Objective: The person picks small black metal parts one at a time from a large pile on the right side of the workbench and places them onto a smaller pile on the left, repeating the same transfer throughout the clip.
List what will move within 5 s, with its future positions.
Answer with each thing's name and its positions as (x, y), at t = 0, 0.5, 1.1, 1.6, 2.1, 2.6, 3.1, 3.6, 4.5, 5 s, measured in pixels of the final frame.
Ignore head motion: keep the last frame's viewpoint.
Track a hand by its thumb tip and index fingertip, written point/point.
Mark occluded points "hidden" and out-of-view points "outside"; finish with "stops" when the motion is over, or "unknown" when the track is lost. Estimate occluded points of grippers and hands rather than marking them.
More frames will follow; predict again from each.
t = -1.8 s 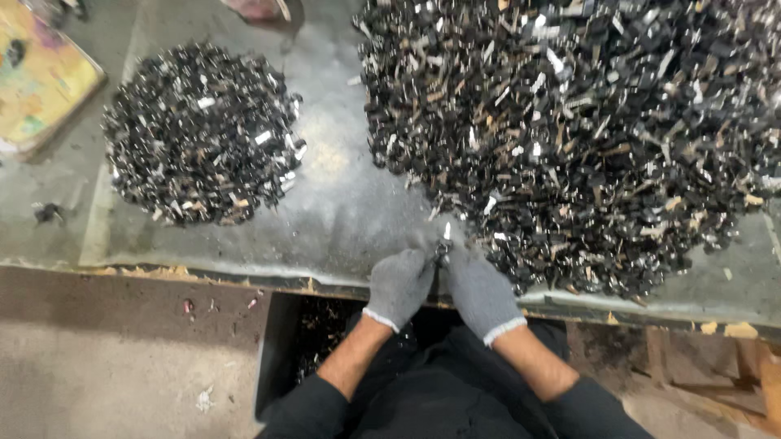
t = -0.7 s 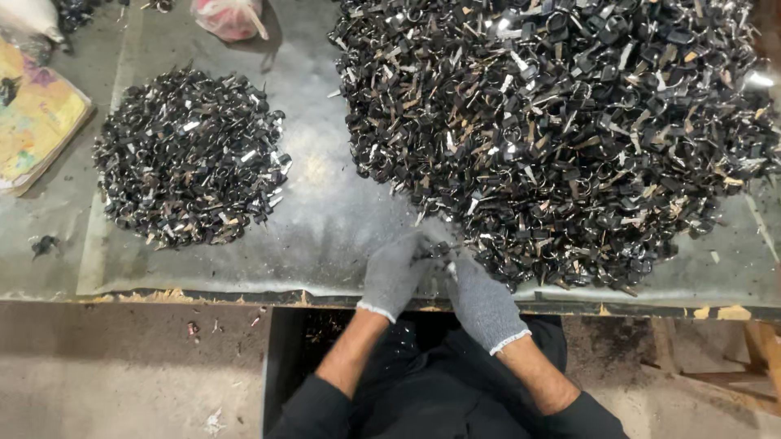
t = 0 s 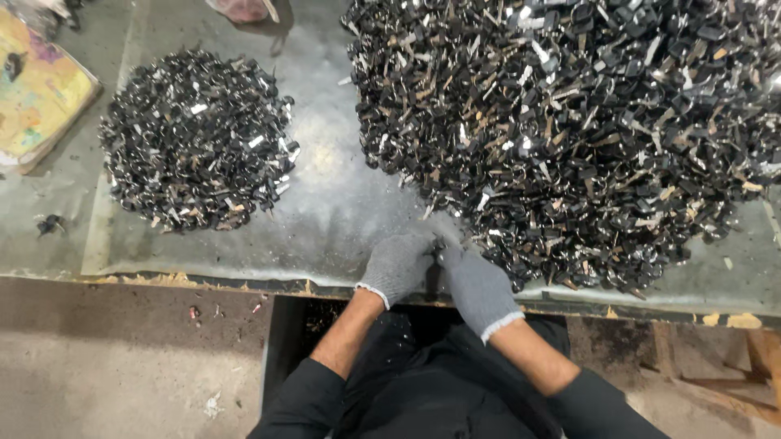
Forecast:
black-headed keys on a ring: (437, 246) (437, 247) (440, 246) (437, 240) (442, 255) (419, 243) hidden hidden hidden hidden
black-headed keys on a ring: hidden hidden hidden hidden hidden hidden (426, 211) (436, 240) (442, 244) (441, 243)
left hand: (428, 260)/(433, 248) (432, 259)/(432, 245) (432, 261)/(433, 254) (421, 262)/(431, 247) (428, 272)/(424, 271) (409, 250)/(402, 255) (425, 220)/(417, 205) (431, 256)/(432, 232) (429, 258)/(436, 249) (433, 258)/(431, 248)
right hand: (453, 269)/(454, 259) (443, 268)/(455, 281) (447, 259)/(457, 247) (432, 276)/(437, 267) (451, 274)/(459, 271) (444, 275)/(450, 239) (448, 277)/(455, 257) (444, 270)/(450, 242) (454, 267)/(463, 257) (454, 274)/(453, 239)

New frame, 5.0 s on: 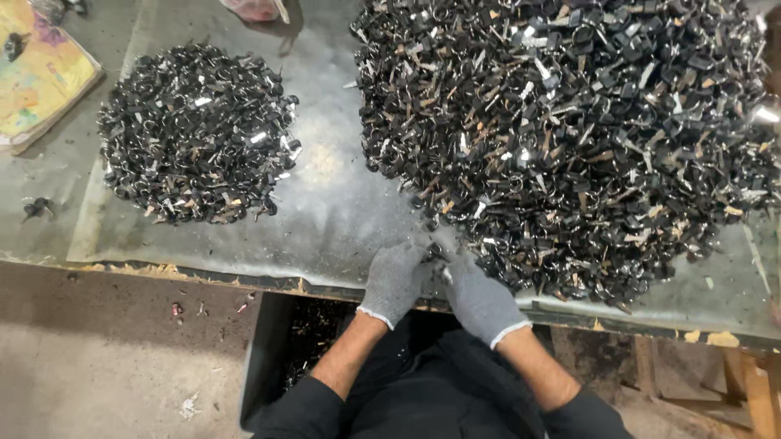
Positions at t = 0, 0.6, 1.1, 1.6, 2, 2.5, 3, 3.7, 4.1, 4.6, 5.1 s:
left hand: (426, 264)/(424, 254) (425, 263)/(427, 258) (417, 268)/(424, 247) (421, 271)/(420, 270) (429, 270)/(426, 266) (441, 250)/(439, 244) (422, 257)/(428, 246) (424, 254)/(430, 248) (421, 252)/(436, 238) (423, 255)/(442, 237) (426, 251)/(435, 240)
right hand: (446, 281)/(446, 246) (444, 271)/(446, 244) (427, 276)/(437, 265) (435, 269)/(448, 260) (443, 276)/(454, 262) (442, 282)/(445, 272) (438, 268)/(448, 254) (451, 262)/(453, 252) (430, 259)/(445, 253) (442, 255)/(450, 251) (452, 262)/(453, 237)

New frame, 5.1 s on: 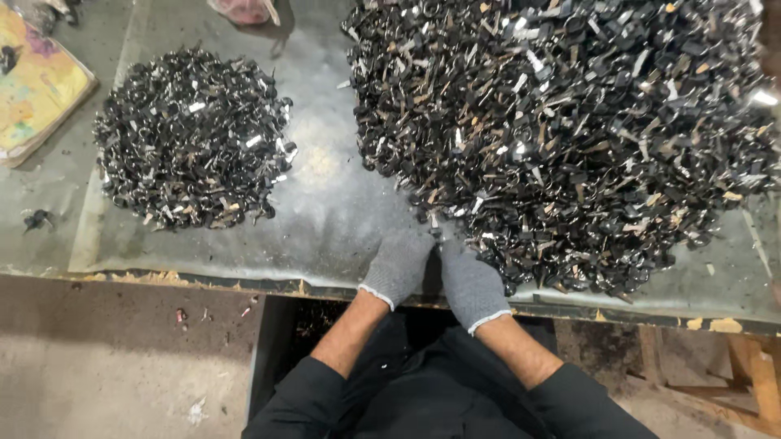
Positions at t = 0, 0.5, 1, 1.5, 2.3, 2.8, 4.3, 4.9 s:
black-headed keys on a ring: (436, 232) (439, 239) (432, 241) (436, 236) (437, 251) (435, 241) hidden hidden
black-headed keys on a ring: (421, 215) (421, 215) (421, 215) (421, 215) (421, 215) (421, 215) (421, 215) (431, 240)
left hand: (427, 248)/(435, 237) (422, 249)/(446, 228) (427, 252)/(430, 247) (424, 254)/(428, 247) (423, 261)/(430, 248) (419, 262)/(429, 247) (421, 228)/(401, 216) (423, 259)/(431, 245)
right hand: (452, 258)/(453, 233) (431, 262)/(444, 246) (454, 257)/(456, 249) (445, 261)/(450, 244) (440, 262)/(447, 250) (432, 275)/(438, 259) (439, 266)/(452, 259) (445, 281)/(449, 239)

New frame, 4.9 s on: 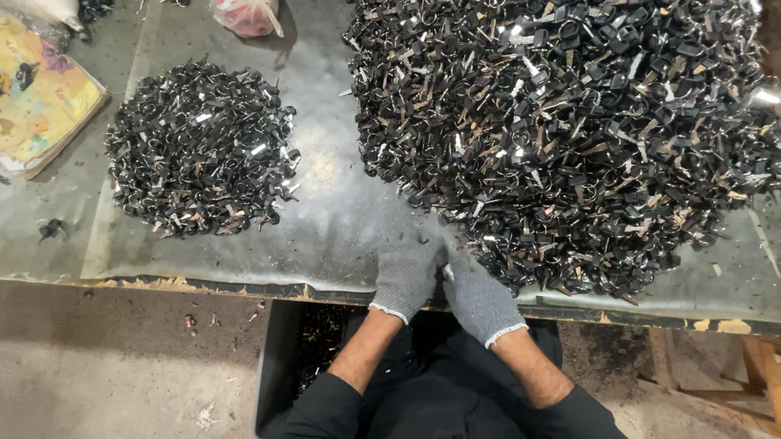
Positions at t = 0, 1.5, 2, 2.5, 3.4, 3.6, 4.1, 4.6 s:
left hand: (426, 263)/(434, 249) (427, 258)/(429, 248) (427, 268)/(429, 257) (429, 266)/(431, 258) (429, 269)/(427, 262) (428, 271)/(428, 266) (437, 277)/(432, 271) (442, 258)/(450, 245)
right hand: (449, 285)/(452, 243) (455, 271)/(454, 259) (446, 271)/(458, 269) (437, 271)/(448, 258) (454, 282)/(460, 256) (451, 276)/(454, 265) (447, 274)/(455, 263) (460, 275)/(468, 263)

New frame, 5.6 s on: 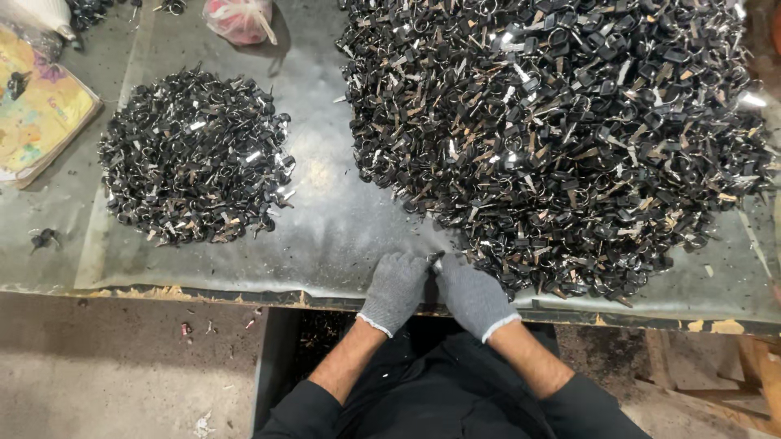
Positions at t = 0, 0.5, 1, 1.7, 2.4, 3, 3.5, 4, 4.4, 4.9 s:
black-headed keys on a ring: (434, 259) (435, 256) (431, 252) (433, 260) (281, 212) stops
black-headed keys on a ring: hidden hidden hidden hidden (422, 225) (454, 270) (433, 252) stops
left hand: (425, 271)/(426, 263) (425, 268)/(426, 262) (419, 268)/(422, 246) (423, 277)/(418, 282) (415, 246)/(426, 224) (463, 273)/(457, 263) (421, 265)/(424, 256) (422, 267)/(427, 260) (421, 265)/(429, 250) (419, 271)/(422, 253)
right hand: (435, 280)/(445, 270) (442, 270)/(449, 256) (429, 274)/(436, 263) (438, 282)/(454, 269) (438, 279)/(440, 237) (434, 311)/(438, 303) (426, 275)/(440, 260) (447, 269)/(455, 261) (440, 274)/(451, 267) (441, 261)/(449, 255)

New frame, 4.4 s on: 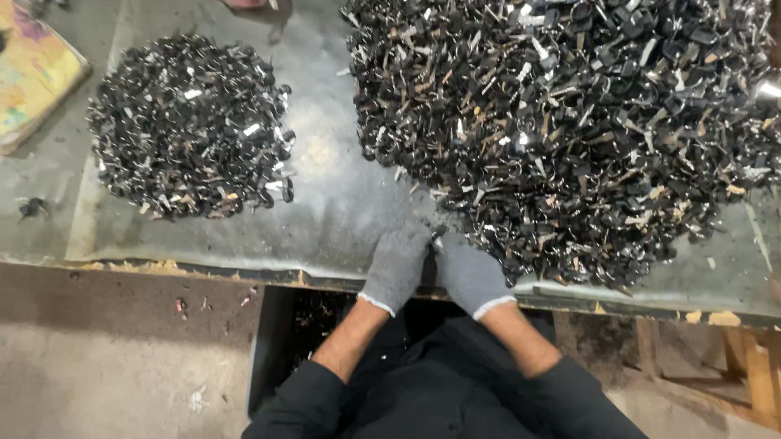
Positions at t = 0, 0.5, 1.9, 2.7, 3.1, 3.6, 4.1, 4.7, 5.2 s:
black-headed keys on a ring: hidden hidden (442, 243) (428, 230) (431, 229) (430, 233) (431, 234) (432, 241) (434, 245)
left hand: (421, 248)/(430, 233) (419, 253)/(422, 236) (434, 251)/(441, 242) (424, 249)/(425, 240) (424, 247)/(428, 238) (423, 251)/(421, 248) (417, 249)/(417, 225) (423, 255)/(415, 254) (422, 259)/(424, 256)

